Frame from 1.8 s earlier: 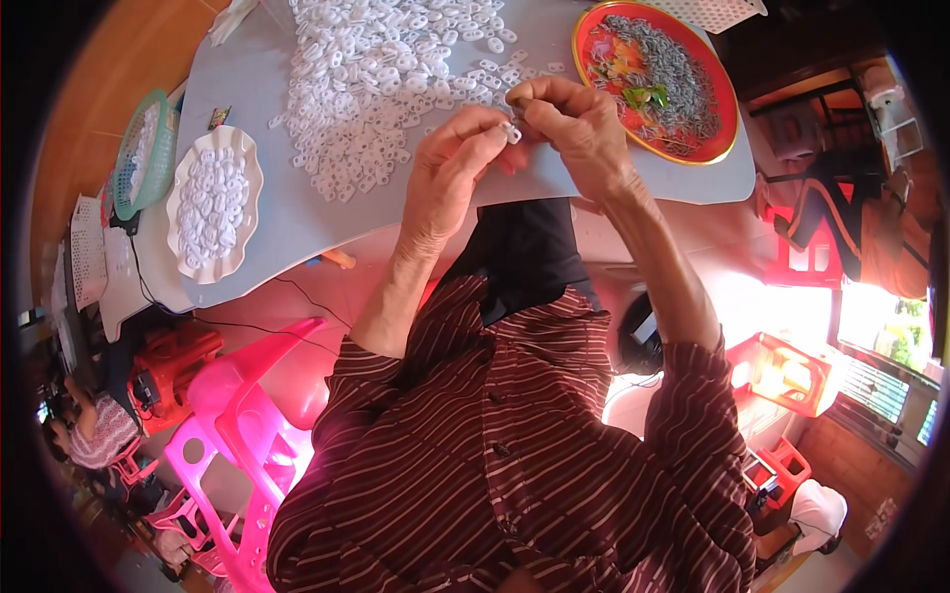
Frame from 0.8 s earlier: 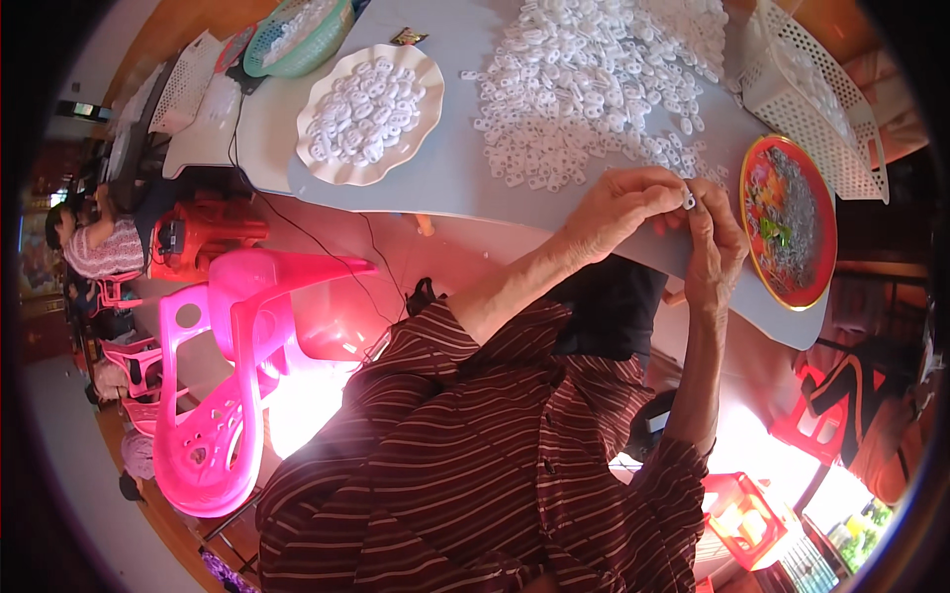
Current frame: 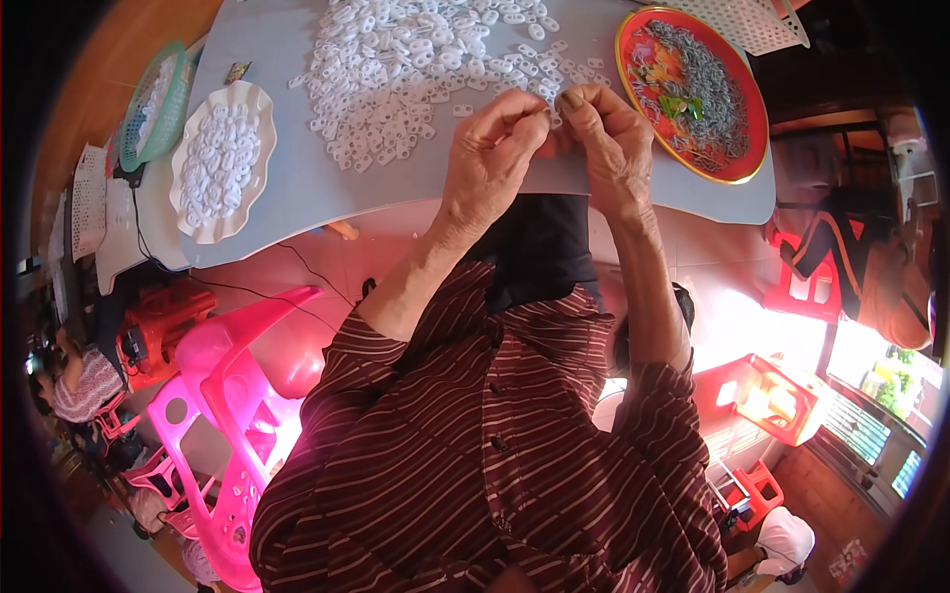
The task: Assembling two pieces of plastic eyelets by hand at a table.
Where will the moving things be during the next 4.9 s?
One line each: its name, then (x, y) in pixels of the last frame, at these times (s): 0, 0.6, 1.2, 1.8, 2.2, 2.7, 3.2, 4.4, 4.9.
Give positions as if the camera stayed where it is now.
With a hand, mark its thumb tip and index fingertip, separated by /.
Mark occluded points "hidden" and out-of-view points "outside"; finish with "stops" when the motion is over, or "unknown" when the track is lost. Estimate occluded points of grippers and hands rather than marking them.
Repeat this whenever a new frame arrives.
flat white plastic eyelet plate: (554, 116) (553, 113) (548, 111) (556, 109) (553, 106) (559, 102) (567, 96) (553, 90) (554, 88)
oval white plastic eyelet cap: hidden hidden hidden hidden hidden hidden (543, 100) (549, 77) (555, 83)
left hand: (542, 117)/(545, 124) (547, 121)/(544, 120) (544, 118)/(542, 118) (525, 97)/(527, 87) (493, 71)/(508, 52) (507, 74)/(513, 58) (532, 104)/(528, 94) (541, 71)/(543, 64) (545, 84)/(539, 85)
right hand: (568, 98)/(558, 109) (562, 100)/(556, 109) (562, 99)/(552, 103) (565, 103)/(558, 104) (564, 103)/(555, 101) (566, 100)/(557, 99) (580, 95)/(570, 88) (558, 105)/(567, 73) (560, 104)/(564, 74)

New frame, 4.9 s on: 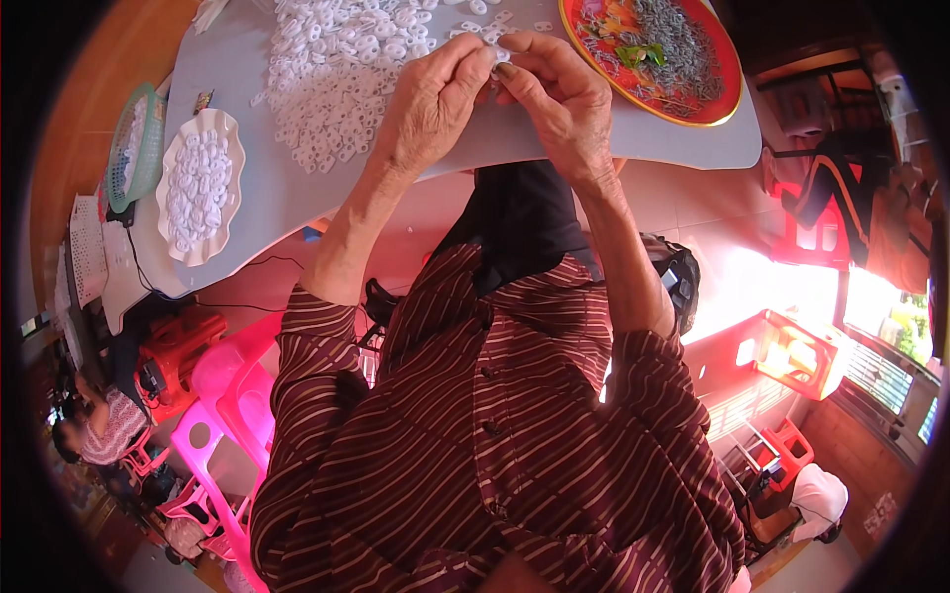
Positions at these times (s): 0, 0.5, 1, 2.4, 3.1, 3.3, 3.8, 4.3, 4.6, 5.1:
flat white plastic eyelet plate: (499, 56) (492, 79) (496, 67) (494, 85) (501, 78) (497, 72) hidden hidden hidden hidden
oval white plastic eyelet cap: (499, 52) (492, 67) (496, 61) (494, 77) (501, 74) (497, 68) hidden hidden hidden hidden
left hand: (488, 54)/(485, 58) (479, 58)/(482, 70) (483, 58)/(483, 65) (480, 69)/(481, 64) (490, 68)/(487, 83) (477, 58)/(480, 70) (415, 71)/(434, 107) (433, 73)/(447, 109) (435, 73)/(453, 94) (446, 59)/(443, 59)
right hand: (506, 71)/(507, 41) (485, 95)/(489, 56) (496, 81)/(496, 50) (484, 100)/(487, 72) (491, 89)/(497, 71) (495, 83)/(492, 66) outside (479, 25)/(475, 16) (464, 20)/(461, 18) (465, 48)/(455, 53)

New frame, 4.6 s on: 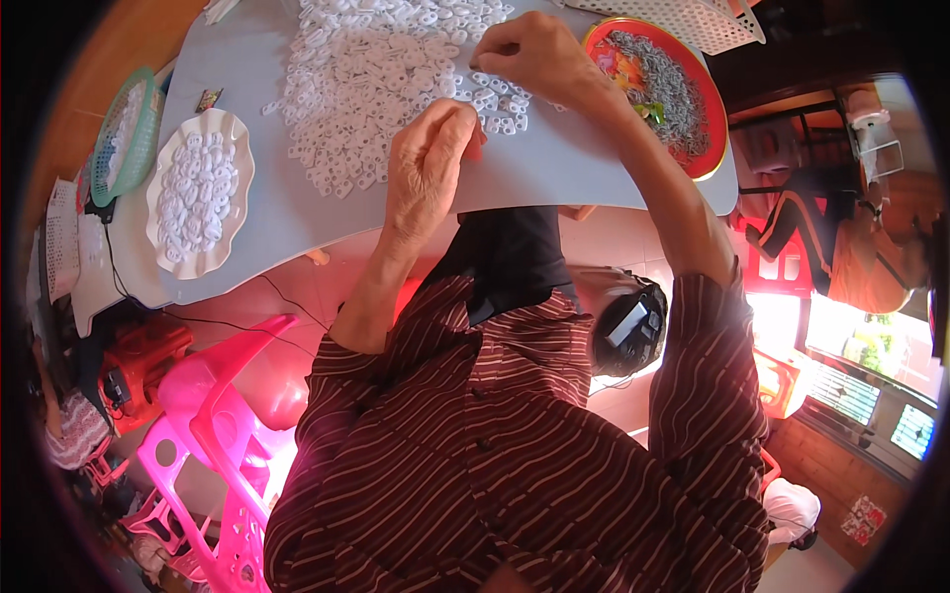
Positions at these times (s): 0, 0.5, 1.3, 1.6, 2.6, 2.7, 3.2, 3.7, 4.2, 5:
flat white plastic eyelet plate: (477, 67) (479, 88) (467, 103) (482, 112) (513, 120) (513, 120) (505, 115) (495, 115) (498, 115) (500, 121)
small metal pin: hidden hidden hidden hidden hidden hidden (608, 44) (510, 99) (504, 102) (501, 114)
left hand: (466, 111)/(475, 133) (475, 99)/(472, 98) (454, 91)/(474, 101) (467, 100)/(490, 115) (501, 114)/(508, 114) (500, 117)/(507, 111) (493, 114)/(503, 116) (487, 116)/(493, 118) (492, 118)/(496, 119) (494, 124)/(495, 126)
right hand: (488, 59)/(483, 55) (494, 90)/(481, 92) (486, 103)/(478, 93) (495, 107)/(487, 99) (622, 62)/(639, 65) (621, 64)/(641, 69) (616, 53)/(606, 48) (522, 101)/(513, 85) (516, 102)/(513, 82) (513, 111)/(505, 102)

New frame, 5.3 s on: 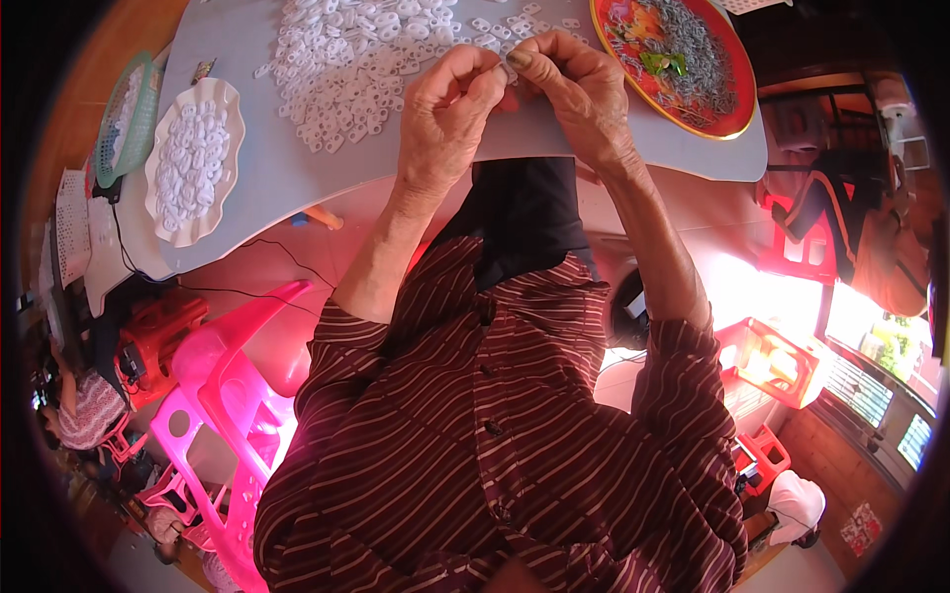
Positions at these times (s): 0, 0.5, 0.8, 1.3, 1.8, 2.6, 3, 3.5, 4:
flat white plastic eyelet plate: (508, 70) (506, 67) (510, 74) (513, 68) (508, 62) (528, 54) (522, 57) (520, 48) (518, 49)
left hand: (502, 75)/(504, 75) (500, 73)/(501, 75) (504, 82)/(506, 84) (489, 60)/(489, 58) outside (510, 56)/(512, 43) (499, 44)/(505, 48) (505, 26)/(509, 51) (508, 32)/(491, 60)
right hand: (515, 59)/(512, 66) (530, 44)/(520, 61) (515, 59)/(510, 72) (523, 58)/(514, 60) (521, 61)/(514, 59) (544, 50)/(532, 42) (533, 57)/(524, 44) (528, 62)/(537, 31) (527, 66)/(533, 33)

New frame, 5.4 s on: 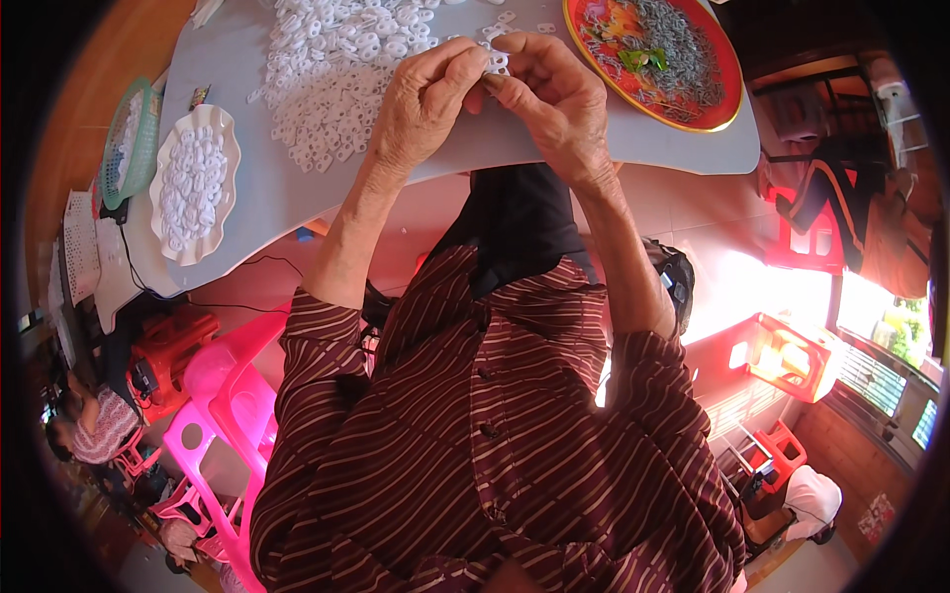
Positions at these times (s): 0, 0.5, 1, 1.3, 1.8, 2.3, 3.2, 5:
flat white plastic eyelet plate: hidden hidden hidden hidden hidden hidden outside (449, 96)
left hand: (483, 55)/(482, 69) (484, 57)/(483, 72) (484, 64)/(477, 83) (484, 64)/(480, 82) (487, 68)/(485, 87) (494, 70)/(496, 74) (450, 73)/(460, 87) (444, 97)/(454, 110)
right hand: (496, 83)/(500, 47) (488, 87)/(493, 51) (481, 91)/(493, 71) (484, 91)/(495, 72) (487, 89)/(497, 72) (511, 69)/(507, 67) outside outside

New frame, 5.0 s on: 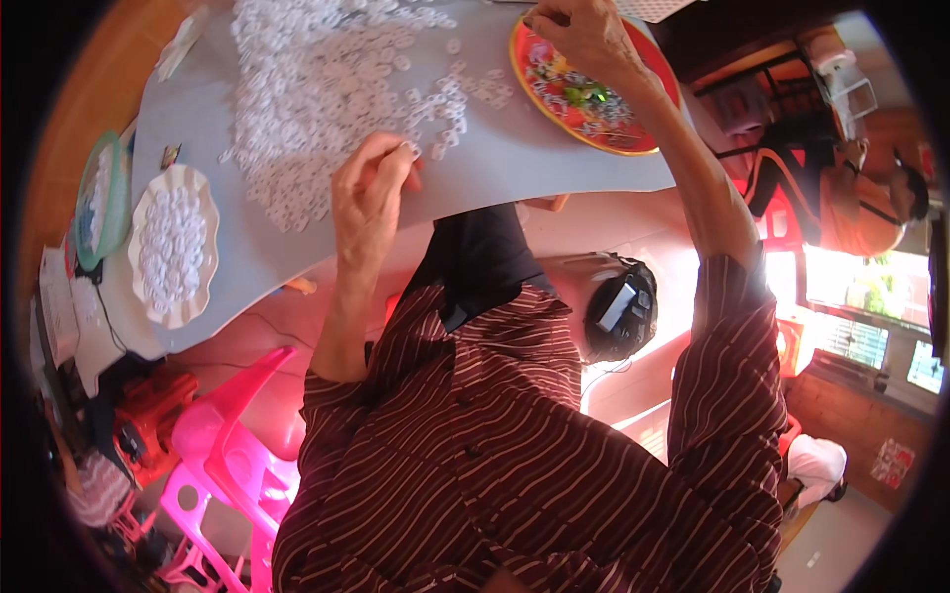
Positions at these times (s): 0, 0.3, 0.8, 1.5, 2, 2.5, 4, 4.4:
flat white plastic eyelet plate: (411, 150) (417, 151) (422, 151) (418, 151) (420, 152) (420, 151) (446, 113) (448, 116)
small metal pin: hidden hidden hidden hidden hidden (549, 42) (452, 112) (454, 115)
left hand: (407, 151)/(416, 162) (409, 153)/(415, 160) (418, 151)/(421, 156) (414, 153)/(417, 153) (413, 154)/(416, 156) (415, 156)/(415, 157) (435, 120)/(443, 100) (443, 112)/(440, 112)
right hand: (538, 20)/(541, 19) (558, 45)/(556, 36) (481, 56)/(472, 51) (570, 50)/(572, 46) (562, 57)/(567, 51) (560, 43)/(558, 33) (465, 117)/(450, 90) (465, 121)/(454, 92)

